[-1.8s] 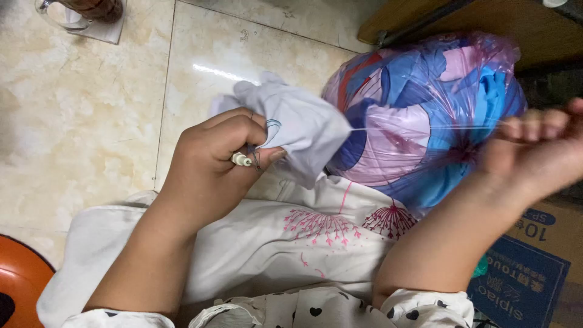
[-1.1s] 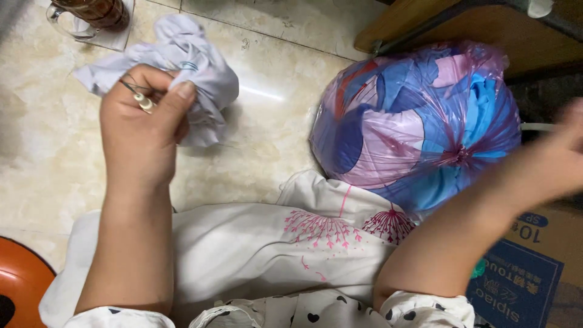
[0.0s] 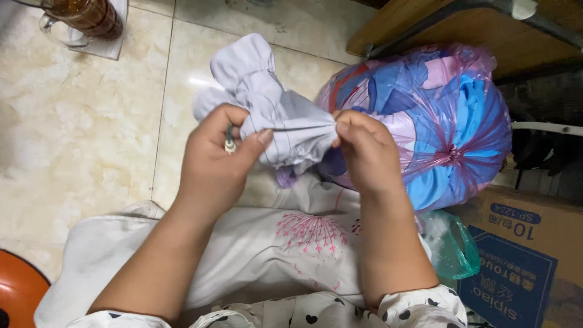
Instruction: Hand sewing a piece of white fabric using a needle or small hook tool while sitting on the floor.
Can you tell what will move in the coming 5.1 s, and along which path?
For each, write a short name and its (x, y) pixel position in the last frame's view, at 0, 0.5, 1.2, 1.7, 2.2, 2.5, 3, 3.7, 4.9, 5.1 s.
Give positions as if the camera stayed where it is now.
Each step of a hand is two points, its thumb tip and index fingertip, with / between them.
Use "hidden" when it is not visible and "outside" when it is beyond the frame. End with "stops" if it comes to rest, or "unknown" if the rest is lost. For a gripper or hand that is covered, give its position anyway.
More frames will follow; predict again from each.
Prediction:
white fabric bundle: (276, 118) (246, 129) (301, 142) (295, 139) (293, 142) stops
small white-handled hook tool: (230, 144) (196, 127) (269, 145) (262, 154) (262, 157) (263, 157) (261, 157) (267, 151) (266, 149) (286, 153)
left hand: (263, 129)/(252, 126) (242, 117)/(231, 116) (268, 150)/(279, 126) (273, 161)/(295, 144) (273, 164)/(290, 147) (271, 162)/(291, 149) (273, 163)/(291, 150) (257, 156)/(280, 151) (272, 159)/(293, 149) (276, 157)/(297, 152)
right hand: (336, 132)/(337, 147) (284, 149)/(273, 149) (327, 132)/(314, 138) (329, 140)/(314, 141) (326, 143)/(308, 150) (323, 143)/(307, 152) (321, 144)/(306, 154) (322, 137)/(300, 136) (317, 141)/(299, 143) (315, 141)/(302, 146)

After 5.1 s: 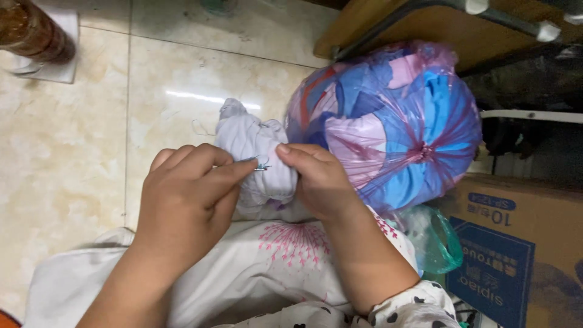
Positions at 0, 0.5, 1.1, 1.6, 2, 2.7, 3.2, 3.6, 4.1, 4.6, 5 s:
small white-handled hook tool: (244, 169) (237, 172) (140, 136) (224, 170) (222, 170) (221, 170) (235, 180) (232, 182) (223, 172) stops
left hand: (235, 174)/(255, 167) (240, 179)/(251, 166) (145, 144)/(139, 122) (231, 175)/(252, 167) (231, 176)/(249, 163) (229, 177)/(249, 164) (235, 181)/(253, 176) (225, 185)/(244, 176) (233, 179)/(252, 168) stops
right hand: (279, 151)/(267, 158) (271, 151)/(265, 168) (270, 152)/(265, 171) (289, 145)/(274, 156) (287, 146)/(274, 157) (283, 148)/(268, 159) (280, 149)/(267, 164) (280, 145)/(271, 163) stops

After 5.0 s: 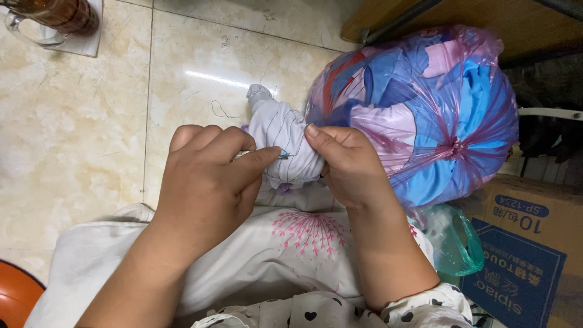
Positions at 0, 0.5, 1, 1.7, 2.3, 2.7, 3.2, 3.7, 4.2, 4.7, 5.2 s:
white fabric bundle: (284, 140) (281, 140) (285, 141) (283, 139) (285, 142) (285, 141) (285, 139) (288, 139) (286, 139) (280, 139) (285, 156)
small white-handled hook tool: (248, 154) (246, 170) (259, 157) (265, 183) (259, 156) (260, 156) (265, 168) (261, 154) (261, 155) (218, 138) (234, 139)
left hand: (261, 160)/(279, 153) (249, 169)/(262, 159) (261, 161)/(278, 153) (264, 178)/(277, 173) (262, 159)/(280, 151) (265, 160)/(283, 155) (262, 166)/(277, 158) (263, 160)/(281, 151) (266, 158)/(285, 153) (225, 147)/(230, 129) (283, 145)/(283, 143)
right hand: (308, 131)/(295, 145) (305, 129)/(296, 150) (308, 127)/(298, 146) (306, 128)/(299, 148) (308, 126)/(298, 142) (307, 126)/(298, 144) (308, 125)/(295, 138) (310, 123)/(298, 138) (309, 123)/(298, 140) (307, 121)/(297, 139) (345, 102)/(348, 112)

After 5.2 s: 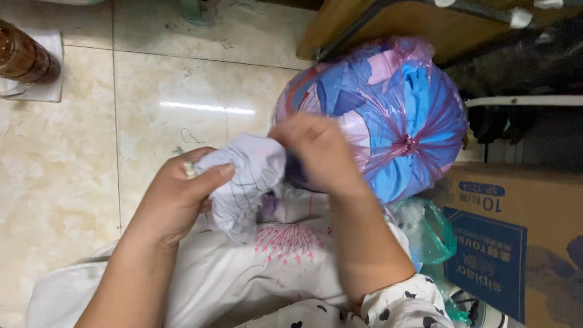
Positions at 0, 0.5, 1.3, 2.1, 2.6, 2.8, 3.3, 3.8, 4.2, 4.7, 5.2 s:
white fabric bundle: (242, 178) (238, 170) (236, 168) (235, 168) (231, 169) (215, 171) (220, 177) (229, 173) (231, 158) (225, 176) (234, 175)
small white-handled hook tool: (189, 169) (176, 168) (173, 165) (173, 165) (168, 167) (142, 170) (168, 183) (163, 188) (170, 188) (156, 192) (159, 193)
left hand: (238, 168)/(239, 165) (221, 168)/(219, 168) (219, 165)/(218, 166) (219, 164)/(217, 163) (214, 164)/(209, 170) (196, 164)/(189, 169) (209, 169)/(208, 156) (209, 169)/(213, 152) (205, 171)/(212, 149) (205, 175)/(210, 156) (210, 177)/(211, 156)
right hand: (291, 120)/(296, 129) outside (437, 9)/(480, 2) outside (382, 8)/outside (241, 106)/(234, 104) (225, 179)/(216, 171) (239, 167)/(241, 150) (245, 177)/(251, 163) (231, 198)/(223, 175) (238, 186)/(228, 163)

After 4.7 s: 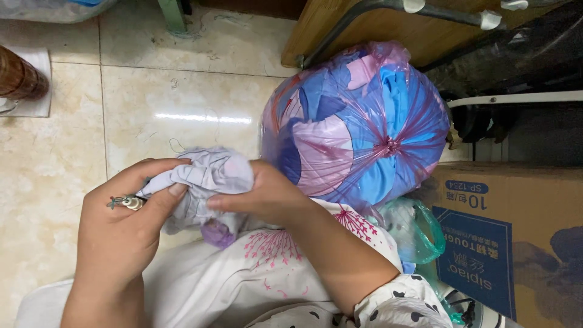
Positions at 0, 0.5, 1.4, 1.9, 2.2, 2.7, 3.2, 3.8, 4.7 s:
white fabric bundle: (204, 185) (213, 184) (220, 175) stops
small white-handled hook tool: (132, 202) (136, 204) (151, 200) (152, 200) (154, 199) stops
left hand: (182, 185)/(188, 166) (188, 186)/(188, 166) (195, 184)/(198, 159) (195, 185)/(199, 161) (198, 185)/(201, 161) stops
right hand: (211, 207)/(204, 184) (218, 194)/(209, 172) (217, 189)/(210, 167) stops

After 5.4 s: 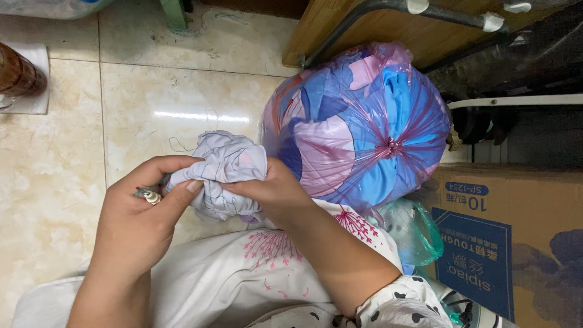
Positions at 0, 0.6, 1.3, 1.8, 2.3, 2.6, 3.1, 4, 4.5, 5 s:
white fabric bundle: (221, 173) (225, 178) (233, 174) (241, 164) (240, 168) (241, 165) (237, 175) (216, 162) (233, 168) (240, 168)
small white-handled hook tool: (151, 196) (146, 197) (146, 188) (206, 185) (221, 198) (228, 205) (181, 185) (152, 190) (140, 180) (199, 190)
left hand: (197, 183)/(199, 166) (198, 188)/(200, 163) (188, 177)/(183, 150) (198, 191)/(207, 168) (14, 176)/(13, 146) (235, 203)/(238, 179) (215, 184)/(198, 157) (188, 181)/(176, 183) (161, 180)/(145, 143) (191, 199)/(209, 180)
right hand: (222, 187)/(216, 164) (238, 188)/(225, 166) (254, 166)/(239, 144) (261, 154)/(238, 133) (268, 148)/(250, 128) (256, 153)/(240, 142) (244, 163)/(235, 151) (231, 207)/(219, 164) (246, 175)/(233, 146) (246, 183)/(232, 141)

